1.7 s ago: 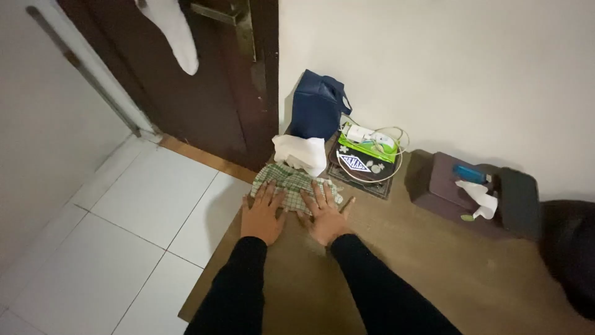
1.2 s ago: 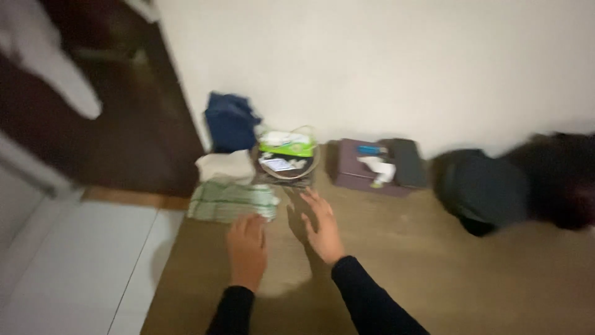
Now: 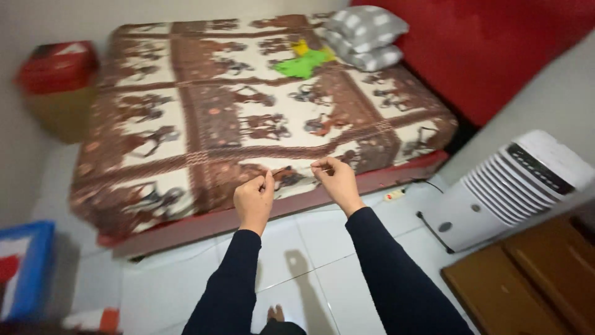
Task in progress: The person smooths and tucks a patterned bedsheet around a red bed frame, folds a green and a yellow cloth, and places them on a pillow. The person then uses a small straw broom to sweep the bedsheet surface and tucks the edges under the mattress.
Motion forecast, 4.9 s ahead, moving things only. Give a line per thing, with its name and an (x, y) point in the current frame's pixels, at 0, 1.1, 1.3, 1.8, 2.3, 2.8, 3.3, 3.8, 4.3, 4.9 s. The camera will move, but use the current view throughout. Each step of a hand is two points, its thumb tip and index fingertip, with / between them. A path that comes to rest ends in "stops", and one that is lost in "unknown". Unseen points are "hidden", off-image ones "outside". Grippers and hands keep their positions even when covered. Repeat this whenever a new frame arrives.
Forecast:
brown and cream patterned bedsheet: (251, 116) (251, 116) (251, 116) (345, 105) (360, 110) (349, 108) (316, 117) (264, 131) (235, 130) (198, 132)
left hand: (268, 176)/(263, 198) (368, 99)/(362, 108) (378, 105)/(372, 113) (385, 124)/(375, 121) (382, 125)/(380, 124) (340, 131)/(333, 131) (299, 126)/(298, 126) (247, 165)/(246, 166) (221, 149)/(214, 150) (152, 151)/(151, 156)
right hand: (314, 172)/(312, 167) (408, 101)/(407, 98) (425, 107)/(424, 108) (446, 136)/(451, 141) (455, 145)/(454, 149) (439, 124)/(443, 121) (337, 126)/(336, 121) (291, 130)/(290, 129) (277, 123)/(275, 118) (221, 121)/(224, 118)

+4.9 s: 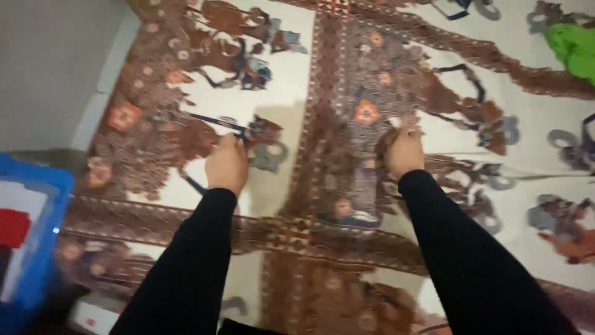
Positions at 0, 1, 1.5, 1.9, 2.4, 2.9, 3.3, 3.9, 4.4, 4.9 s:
brown and cream patterned bedsheet: (335, 140) (331, 144) (317, 185) (304, 227) (293, 232) (296, 228) (291, 236) (296, 236) (343, 223) (469, 211)
left hand: (241, 143)/(236, 149) (145, 164)/(145, 161) (119, 244)/(128, 232) (88, 239)/(104, 228) (134, 254)/(136, 231) (154, 263)/(149, 258) (185, 281)/(184, 272) (238, 301)/(252, 282) (311, 311)/(314, 300) (489, 299)/(487, 277)
right hand: (389, 134)/(398, 128) (262, 151)/(271, 143) (327, 229)/(335, 219) (351, 312)/(338, 292) (334, 297)/(333, 289) (319, 296)/(329, 300) (291, 291)/(297, 292) (342, 307)/(345, 301) (395, 293)/(396, 290) outside

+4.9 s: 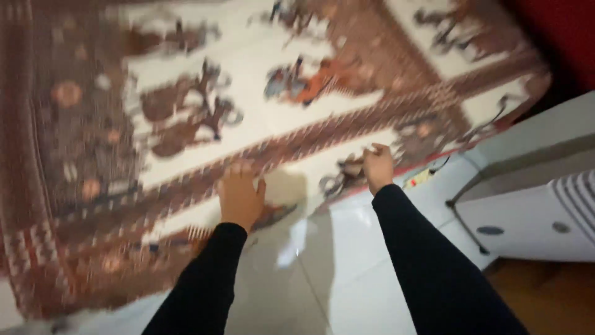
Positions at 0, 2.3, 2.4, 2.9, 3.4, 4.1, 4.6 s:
brown and cream patterned bedsheet: (232, 126) outside stops
grey checked pillow: hidden outside (337, 17) outside outside outside outside
left hand: (263, 180)/(251, 165) (321, 18)/(310, 20) (305, 32)/(302, 32) outside outside outside outside
right hand: (366, 150)/(371, 146) (431, 18)/(436, 11) (423, 5)/outside outside outside outside outside

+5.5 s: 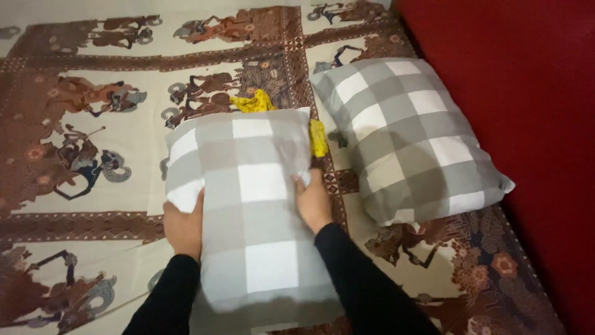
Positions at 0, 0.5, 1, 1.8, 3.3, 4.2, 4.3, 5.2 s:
grey checked pillow: (253, 214) (428, 89) (442, 113) (476, 174) stops
green cloth: (211, 182) (211, 182) (228, 181) (206, 243) outside outside outside outside
left hand: (207, 188)/(177, 199) (393, 116)/(360, 83) (267, 202)/(244, 173) (79, 285)/(19, 227) unknown
right hand: (294, 174)/(307, 171) (476, 62)/(501, 47) (393, 111)/(415, 86) (202, 220)/(191, 153) unknown

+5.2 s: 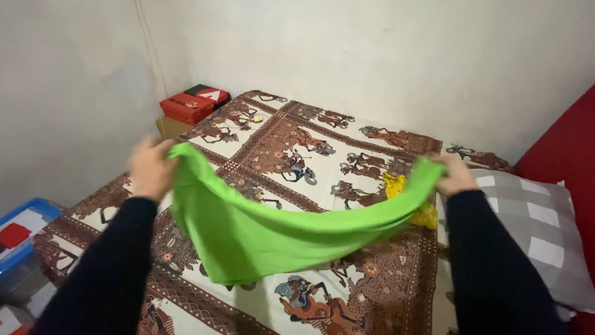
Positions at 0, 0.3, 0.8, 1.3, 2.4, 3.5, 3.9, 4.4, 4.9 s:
green cloth: (279, 237) (304, 205) (269, 181) (288, 162) (305, 175) (252, 172) (315, 197) (309, 183) (304, 205)
left hand: (174, 159)/(176, 149) (303, 144)/(294, 106) (225, 107)/(225, 93) (192, 122)/(187, 105) (232, 120)/(221, 100) (203, 162)/(200, 152) (225, 170)/(221, 159) (217, 130)/(228, 140) (203, 203)/(213, 200)
right hand: (429, 180)/(423, 162) (310, 156)/(295, 137) (363, 189)/(365, 178) (422, 74)/(408, 65) (429, 99)/(423, 105) (316, 148)/(322, 132) (359, 112)/(358, 106) (395, 128)/(386, 121) (397, 141)/(390, 134)

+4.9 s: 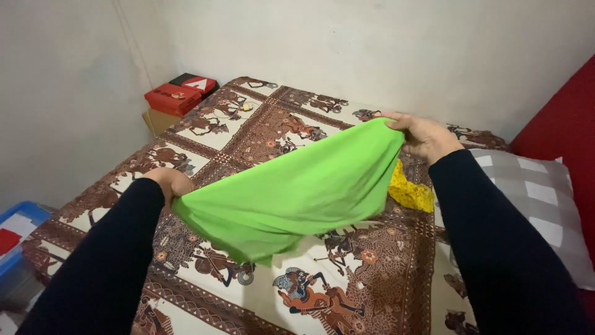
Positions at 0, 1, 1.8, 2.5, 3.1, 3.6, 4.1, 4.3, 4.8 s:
green cloth: (297, 194) (295, 171) (394, 191) (592, 121) (522, 201) (534, 204) stops
yellow dotted cloth: (409, 190) (409, 190) (409, 190) (409, 190) (409, 190) (409, 190) (401, 194) (398, 187) (393, 210)
left hand: (192, 198)/(203, 194) (208, 120)/(199, 109) (369, 163)/(360, 161) (546, 107)/(547, 102) (480, 219)/(492, 208) (370, 218)/(368, 215) (363, 213)/(364, 212) (370, 210)/(369, 209) (392, 192)/(390, 182)
right hand: (390, 123)/(383, 116) (387, 107)/(396, 93) (450, 130)/(448, 119) outside (539, 226)/(561, 221) (402, 219)/(399, 210) (395, 219)/(395, 215) (402, 195)/(403, 195) (430, 202)/(423, 212)

